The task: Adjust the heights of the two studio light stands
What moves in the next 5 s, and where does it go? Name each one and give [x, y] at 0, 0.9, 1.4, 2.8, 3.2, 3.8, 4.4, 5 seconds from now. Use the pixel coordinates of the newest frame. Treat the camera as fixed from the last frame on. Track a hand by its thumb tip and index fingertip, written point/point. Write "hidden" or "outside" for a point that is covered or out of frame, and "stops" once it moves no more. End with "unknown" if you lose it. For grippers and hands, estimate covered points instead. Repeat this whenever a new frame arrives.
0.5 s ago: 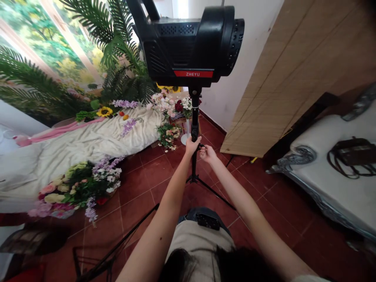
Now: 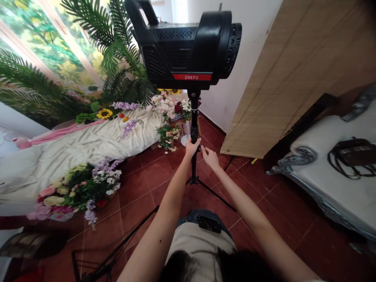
black ZHEYU studio light on tripod stand: [194, 123] [194, 123] [195, 125] [159, 220] hidden hidden hidden hidden
left hand: [201, 139]/[198, 141] [201, 139]/[199, 142] [195, 157]/[192, 155] outside outside outside outside outside

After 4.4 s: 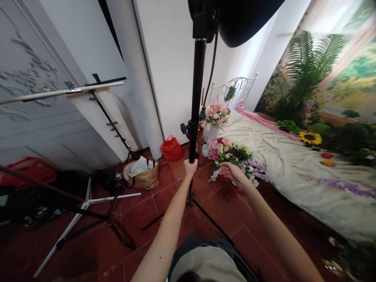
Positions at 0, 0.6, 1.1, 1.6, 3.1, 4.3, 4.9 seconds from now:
right hand: [224, 164]/[220, 167] [193, 158]/[196, 159] unknown

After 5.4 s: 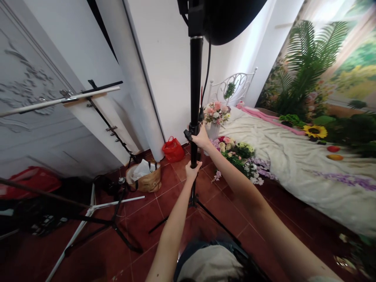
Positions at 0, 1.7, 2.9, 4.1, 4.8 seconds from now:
black dome reflector lamp on tripod stand: [194, 133] [195, 154] stops
right hand: [185, 135]/[189, 132] [191, 169]/[193, 160] [200, 163]/[201, 165] [202, 167]/[201, 162] [199, 163]/[198, 163]

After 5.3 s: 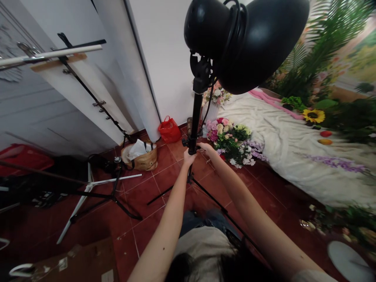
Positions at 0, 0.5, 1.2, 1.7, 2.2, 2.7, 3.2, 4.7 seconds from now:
black dome reflector lamp on tripod stand: [194, 136] [194, 136] [191, 129] [230, 173] [291, 244] hidden hidden hidden

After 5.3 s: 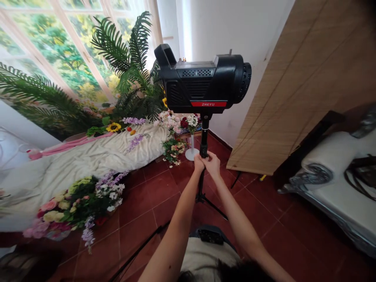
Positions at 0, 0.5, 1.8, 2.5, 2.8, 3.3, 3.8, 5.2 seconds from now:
black ZHEYU studio light on tripod stand: [204, 139] [205, 138] [206, 119] [206, 122] stops
right hand: [201, 157]/[203, 152] [200, 155]/[201, 152] [199, 134]/[202, 129] [208, 143]/[207, 136] [214, 170]/[211, 164] [213, 169]/[213, 169] [213, 162]/[212, 170] [212, 162]/[214, 173]

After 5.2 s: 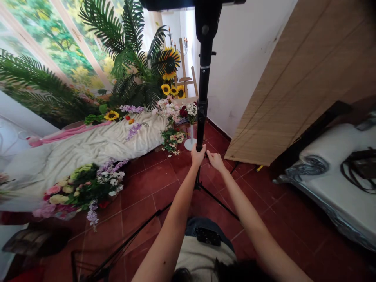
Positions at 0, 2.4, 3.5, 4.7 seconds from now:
black ZHEYU studio light on tripod stand: [202, 110] [133, 248] hidden hidden
left hand: [206, 146]/[203, 147] outside outside outside
right hand: [207, 152]/[209, 162] [82, 228]/[94, 229] outside outside

